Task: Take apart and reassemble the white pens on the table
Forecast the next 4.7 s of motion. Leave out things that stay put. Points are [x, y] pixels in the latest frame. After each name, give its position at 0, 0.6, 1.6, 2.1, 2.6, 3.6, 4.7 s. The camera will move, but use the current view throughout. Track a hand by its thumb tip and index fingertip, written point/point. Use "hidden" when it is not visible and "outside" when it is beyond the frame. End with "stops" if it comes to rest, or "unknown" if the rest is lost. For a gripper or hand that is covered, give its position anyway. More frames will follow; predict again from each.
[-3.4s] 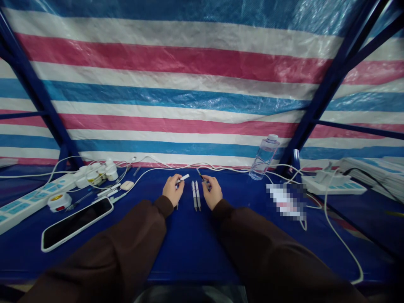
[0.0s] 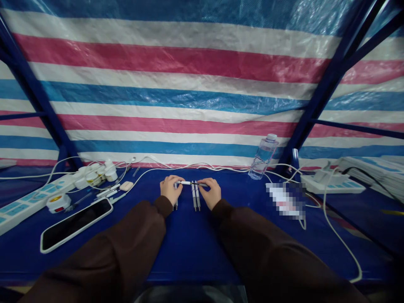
left hand: [180, 184]/[185, 182] [183, 185]/[187, 184] [180, 184]/[184, 182] [179, 183]/[183, 181] [179, 184]/[183, 181] [180, 180]/[179, 172] [177, 173]/[174, 170]
right hand: [201, 186]/[197, 183] [195, 187]/[192, 184] [200, 181]/[200, 190] [202, 181]/[202, 192] unknown

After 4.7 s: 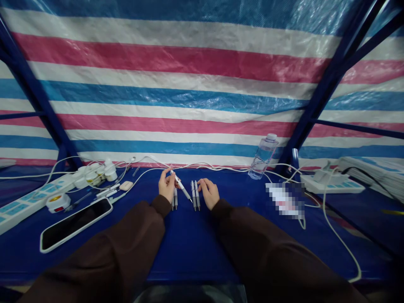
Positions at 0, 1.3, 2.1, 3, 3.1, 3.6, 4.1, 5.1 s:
white pen with grey grip: [181, 186] [181, 186] [185, 184] [188, 191] [188, 191] [190, 194] stops
left hand: [176, 173]/[174, 170] [175, 172]/[173, 170] [177, 176]/[176, 167] [187, 191]/[191, 190] [187, 191]/[190, 190] [191, 191]/[192, 188] [192, 192]/[191, 189] [181, 188]/[175, 185]
right hand: [202, 180]/[197, 186] [199, 182]/[197, 188] [189, 196]/[195, 200] [186, 207]/[195, 210] [186, 205]/[194, 208] [197, 190]/[196, 188] stops

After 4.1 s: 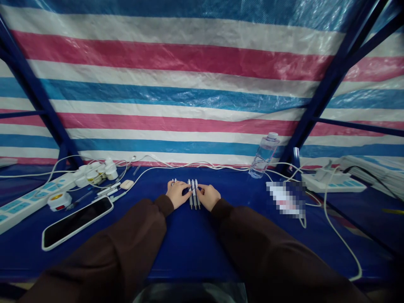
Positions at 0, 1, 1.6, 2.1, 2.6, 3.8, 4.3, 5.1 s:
white pen with grey grip: [177, 200] [177, 200] [178, 187] [185, 176] [188, 179] [191, 173] [191, 180] [190, 182]
left hand: [192, 191]/[192, 187] [181, 187]/[176, 184] [181, 187]/[175, 187] [186, 179]/[184, 177] [184, 180]/[186, 178] [183, 179]/[185, 172] [185, 181]/[190, 180] [190, 184]/[189, 183]
right hand: [198, 189]/[196, 188] [199, 188]/[197, 187] [199, 188]/[197, 187] [200, 186]/[199, 180] [197, 187]/[190, 179] [203, 183]/[201, 170] [203, 186]/[196, 178] [202, 186]/[196, 182]

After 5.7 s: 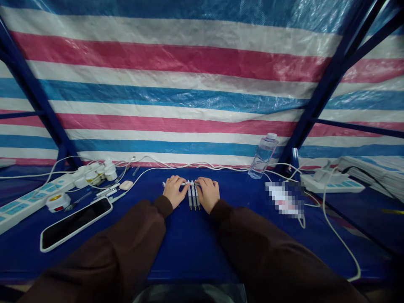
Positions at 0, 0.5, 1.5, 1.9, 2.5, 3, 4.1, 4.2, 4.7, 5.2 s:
white pen with grey grip: [188, 183] [189, 183] [189, 184] [189, 185] [189, 185] [189, 184] [174, 174] stops
left hand: [189, 183]/[187, 184] [189, 183]/[186, 185] [189, 184]/[187, 186] [188, 183]/[186, 186] [188, 183]/[185, 187] [187, 182]/[184, 186] [174, 175]/[175, 176] [175, 175]/[174, 175] [177, 175]/[173, 174] [179, 175]/[174, 173]
right hand: [198, 186]/[195, 183] [197, 186]/[195, 183] [196, 187]/[194, 185] [196, 187]/[193, 186] [196, 189]/[192, 185] [198, 188]/[194, 186] [207, 178]/[203, 178] stops

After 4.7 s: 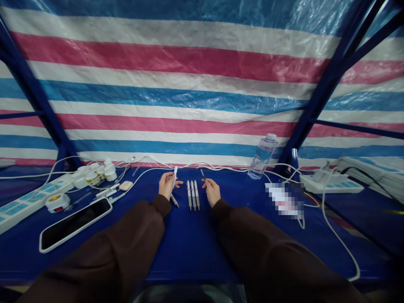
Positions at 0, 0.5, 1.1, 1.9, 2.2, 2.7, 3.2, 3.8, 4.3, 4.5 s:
white pen with grey grip: [175, 174] [176, 173] [179, 178] [179, 176] [179, 176] [181, 178] [182, 178] [185, 183] [187, 185] [187, 186]
left hand: [177, 175]/[173, 174] [178, 175]/[173, 173] [183, 181]/[181, 180] [181, 179]/[180, 177] [182, 179]/[181, 177] [182, 180]/[182, 177] [179, 179]/[181, 177] [180, 184]/[184, 182] [183, 186]/[185, 185] [183, 187]/[186, 187]
right hand: [206, 179]/[202, 181] [205, 179]/[202, 179] [205, 181]/[201, 180] [205, 180]/[201, 179] [202, 182]/[199, 178] [200, 184]/[195, 180] [200, 185]/[195, 181] [195, 188]/[194, 186] stops

